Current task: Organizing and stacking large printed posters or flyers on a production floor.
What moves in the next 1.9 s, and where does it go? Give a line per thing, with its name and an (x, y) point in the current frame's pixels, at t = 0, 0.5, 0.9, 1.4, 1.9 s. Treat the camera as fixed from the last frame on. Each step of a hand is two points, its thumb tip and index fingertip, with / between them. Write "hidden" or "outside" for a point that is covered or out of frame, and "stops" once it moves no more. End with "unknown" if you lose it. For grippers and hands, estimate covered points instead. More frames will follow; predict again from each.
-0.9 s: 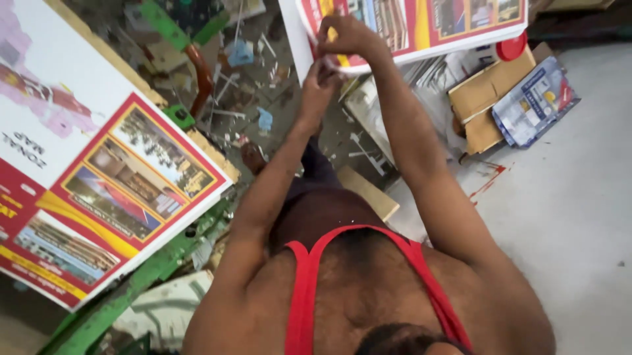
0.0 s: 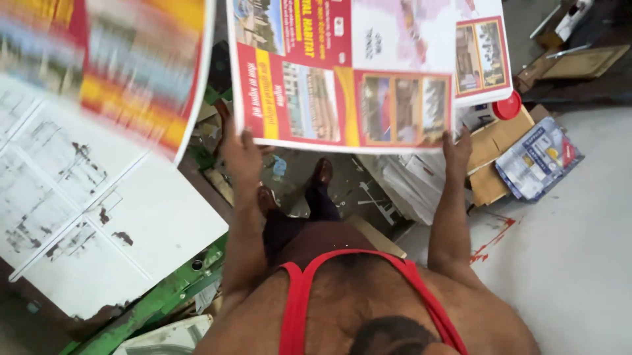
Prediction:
large red and yellow printed poster: (344, 54) (214, 106) (125, 164) (120, 176) (121, 187)
left hand: (248, 127)/(240, 109) (95, 282)/(81, 268) (64, 307)/(61, 300) (82, 302)/(74, 303) (77, 327)/(68, 326)
right hand: (448, 130)/(469, 126) (363, 125)/(364, 120) (231, 124)/(225, 105) (210, 126)/(197, 105) (248, 88)/(238, 61)

